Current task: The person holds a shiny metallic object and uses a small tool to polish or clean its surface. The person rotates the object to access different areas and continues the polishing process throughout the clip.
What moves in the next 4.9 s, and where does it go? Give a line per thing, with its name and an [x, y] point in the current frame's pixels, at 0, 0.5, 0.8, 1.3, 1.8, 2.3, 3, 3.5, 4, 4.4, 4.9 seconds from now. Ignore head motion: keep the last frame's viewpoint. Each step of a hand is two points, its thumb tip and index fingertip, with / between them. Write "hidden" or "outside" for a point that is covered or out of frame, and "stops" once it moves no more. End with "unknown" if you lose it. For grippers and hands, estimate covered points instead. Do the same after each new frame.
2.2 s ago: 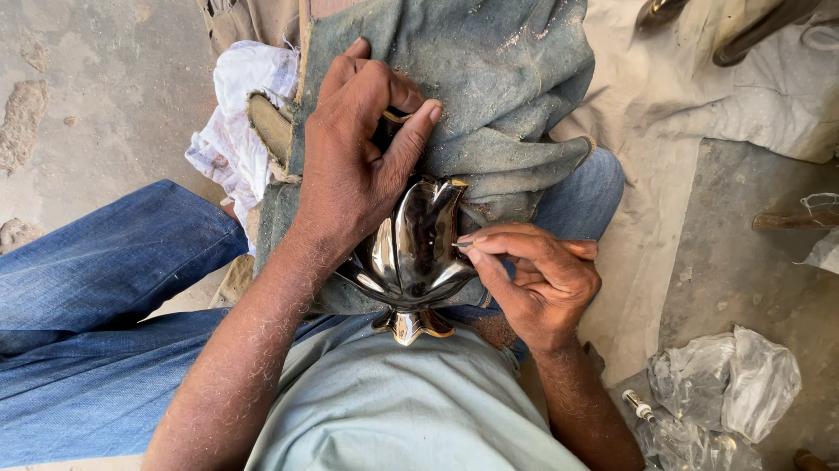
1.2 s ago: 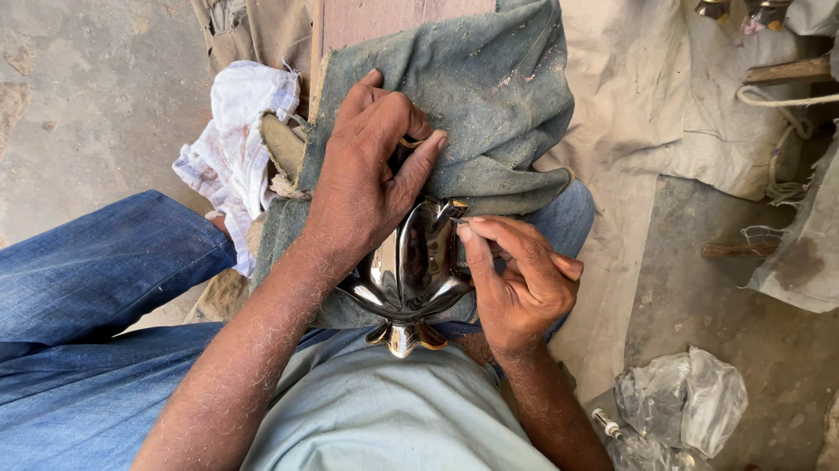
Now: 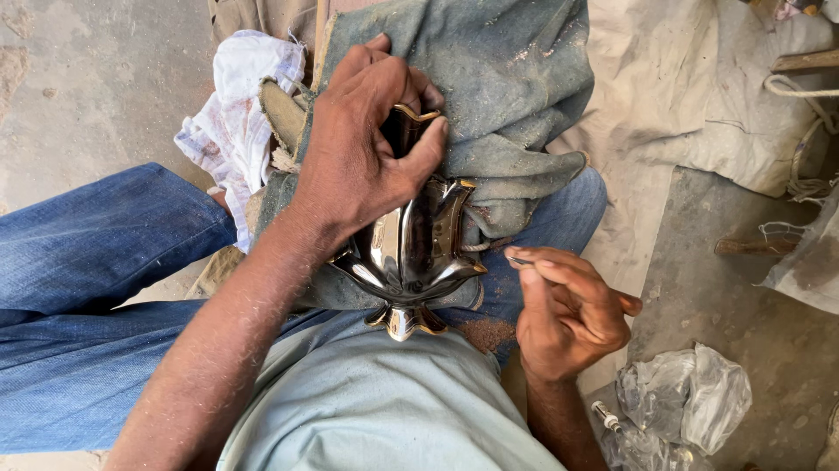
shiny flower-shaped metal ornament: [404, 239] [353, 302] [333, 289] [337, 280] [338, 278] [336, 274] [333, 263] [336, 267] stops
small thin metal tool: [520, 260] [457, 289] [423, 266] [408, 254] [406, 247] [410, 266] [413, 276] [412, 285] [430, 259] [408, 251] [406, 250]
left hand: [440, 117]/[407, 117] [282, 216]/[261, 215] [245, 195]/[238, 198] [241, 188]/[242, 188] [242, 188]/[241, 191] [231, 183]/[211, 191] [228, 180]/[207, 192] [232, 182]/[207, 190] stops
right hand: [524, 262]/[537, 263] [472, 295]/[482, 285] [431, 269]/[441, 259] [420, 259]/[430, 250] [416, 251]/[425, 242] [418, 266]/[428, 259] [422, 274]/[428, 268] [422, 287]/[427, 277] [433, 267]/[448, 240] [418, 254]/[427, 245] [416, 255]/[425, 244]

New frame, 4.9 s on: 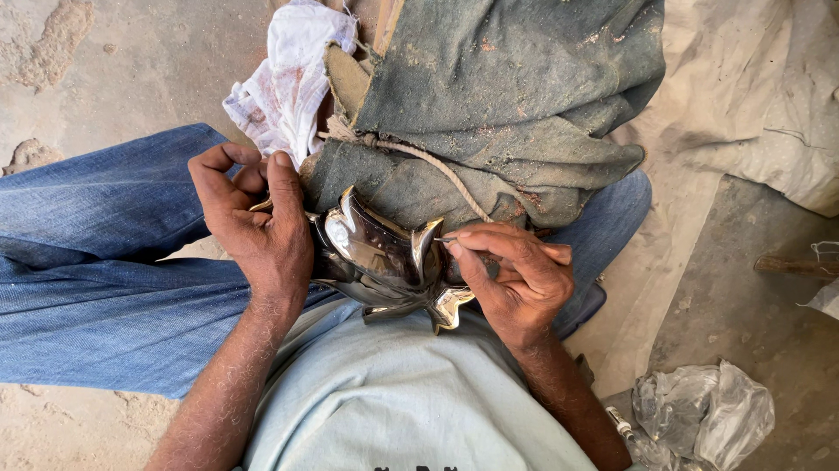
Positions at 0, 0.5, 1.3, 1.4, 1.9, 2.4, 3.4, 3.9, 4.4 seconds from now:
shiny flower-shaped metal ornament: [372, 255] [373, 250] [375, 252] [380, 255] [435, 224] stops
small thin metal tool: [447, 239] [451, 259] [454, 283] [458, 281] [507, 280] [486, 273] [483, 269] stops
left hand: [278, 154]/[251, 155] [280, 149]/[251, 154] [281, 151]/[255, 155] [287, 148]/[256, 151] [564, 155]/[592, 112] [562, 154]/[582, 125] [564, 150]/[576, 127] [563, 149]/[573, 123] [560, 149]/[570, 125]
right hand: [456, 245]/[469, 235] [460, 264]/[469, 255] [462, 283]/[470, 281] [469, 281]/[477, 277] [510, 289]/[528, 287] [491, 277]/[504, 267] [488, 275]/[499, 264] stops

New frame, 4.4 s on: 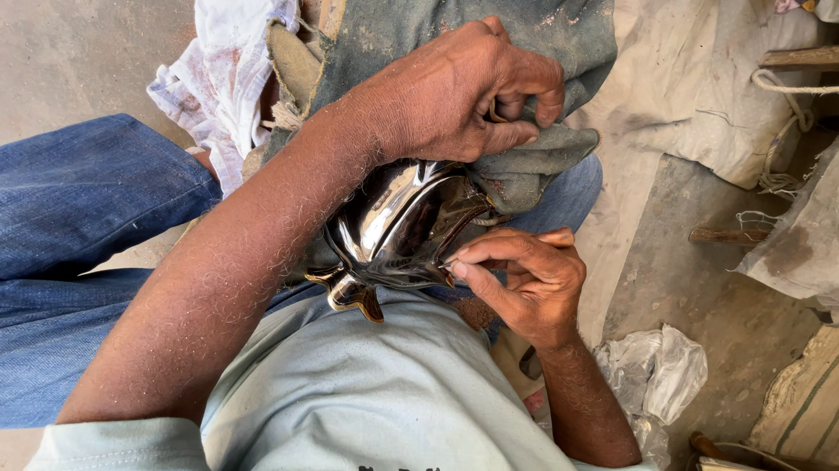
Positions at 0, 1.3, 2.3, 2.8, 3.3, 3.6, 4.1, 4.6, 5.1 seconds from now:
shiny flower-shaped metal ornament: [402, 216] [401, 214] [395, 214] [395, 214] [384, 231] [388, 227] [378, 230] stops
small thin metal tool: [451, 264] [456, 280] [441, 265] [443, 282] [487, 258] [466, 242] [457, 230] [457, 228] [444, 249]
left hand: [527, 142]/[537, 118] [527, 143]/[535, 119] [520, 139]/[529, 117] [518, 139]/[526, 119] [416, 86]/[399, 50] [372, 88]/[355, 63] [355, 86]/[342, 65] [350, 84]/[337, 71] [351, 78]/[337, 56]
right hand: [459, 267]/[469, 255] [466, 282]/[474, 280] [447, 270]/[456, 259] [452, 288]/[454, 285] [496, 264]/[516, 254] [468, 245]/[484, 235] [455, 233]/[466, 220] [456, 231]/[466, 219] [450, 248]/[460, 241]

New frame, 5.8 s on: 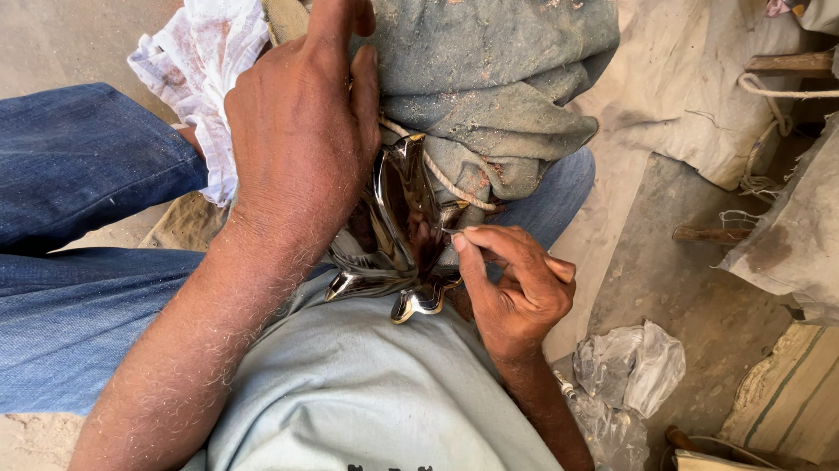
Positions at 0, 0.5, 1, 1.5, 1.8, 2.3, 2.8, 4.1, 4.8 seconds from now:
shiny flower-shaped metal ornament: [391, 216] [395, 211] [399, 209] [400, 210] [400, 211] [396, 210] [395, 211] [403, 203] [412, 204]
small thin metal tool: [454, 232] [453, 245] [454, 257] [454, 263] [453, 267] [462, 264] [465, 221] [462, 241] [464, 256]
left hand: [366, 54]/[360, 18] [363, 53]/[353, 20] [365, 48]/[361, 15] [373, 42]/[358, 13] [372, 43]/[357, 14] [369, 40]/outside [368, 43]/[359, 2] [377, 31]/outside [384, 34]/outside
right hand: [458, 238]/[472, 230] [456, 249]/[471, 245] [457, 259]/[472, 258] [459, 264]/[474, 265] [457, 271]/[471, 270] [459, 266]/[475, 265] [470, 229]/[486, 217] [465, 246]/[484, 241] [469, 259]/[485, 258]

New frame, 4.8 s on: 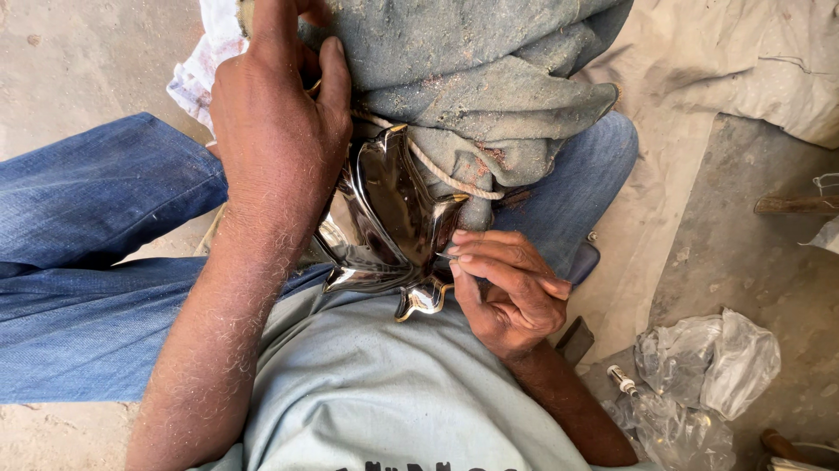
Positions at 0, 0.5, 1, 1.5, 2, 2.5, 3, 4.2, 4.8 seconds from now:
shiny flower-shaped metal ornament: [384, 209] [384, 215] [363, 226] [367, 222] [363, 185] [358, 156] stops
small thin metal tool: [448, 256] [448, 273] [469, 273] [454, 268] [437, 261] [415, 254] [408, 251] [419, 250] [416, 243]
left hand: [330, 46]/[315, 10] [335, 46]/[313, 14] [289, 80]/[255, 64] [292, 193]/[277, 176] [263, 160]/[260, 177] [258, 78]/[250, 115] [265, 77]/[243, 113] [265, 71]/[239, 104] [262, 65]/[237, 103]
right hand: [457, 258]/[466, 257] [458, 274]/[464, 273] [482, 272]/[498, 267] [564, 116]/[576, 91] [471, 183]/[479, 176] [428, 256]/[436, 255] [426, 252]/[426, 248] [438, 254]/[441, 254] [433, 246]/[434, 246]

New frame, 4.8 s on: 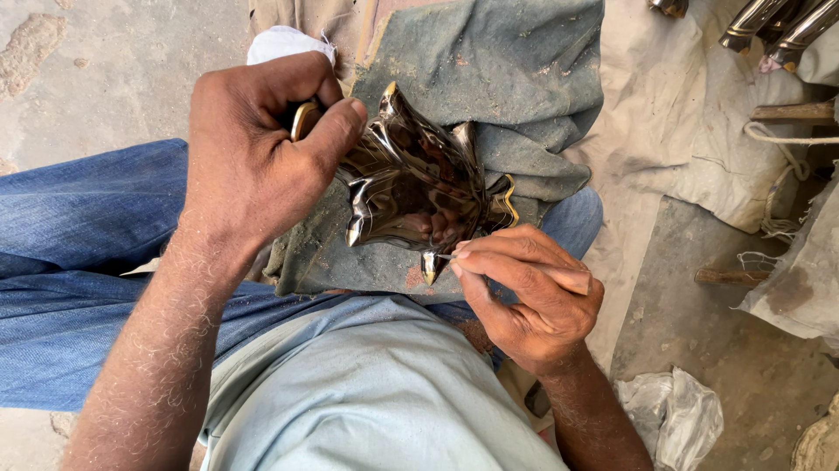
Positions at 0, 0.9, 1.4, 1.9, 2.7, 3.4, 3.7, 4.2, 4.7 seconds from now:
shiny flower-shaped metal ornament: [410, 181] [393, 249] [395, 269] [392, 270] [396, 269] [394, 264] [395, 262] [395, 270] [394, 271]
small thin metal tool: [450, 256] [494, 291] [504, 272] [486, 260] [488, 276] [484, 297] [483, 306] [489, 270] [484, 255]
left hand: [353, 110]/[327, 135] [324, 282]/[299, 263] [360, 326]/[352, 304] [358, 320]/[352, 301] [357, 316]/[354, 292] [357, 308]/[355, 283] [356, 308]/[353, 282] [357, 311]/[356, 288] [358, 314]/[355, 292]
right hand: [460, 262]/[468, 257] [497, 295]/[515, 288] [516, 276]/[532, 268] [492, 268]/[504, 259] [495, 278]/[510, 273] [488, 302]/[506, 297] [487, 311]/[505, 305] [497, 278]/[515, 272] [489, 263]/[505, 249]

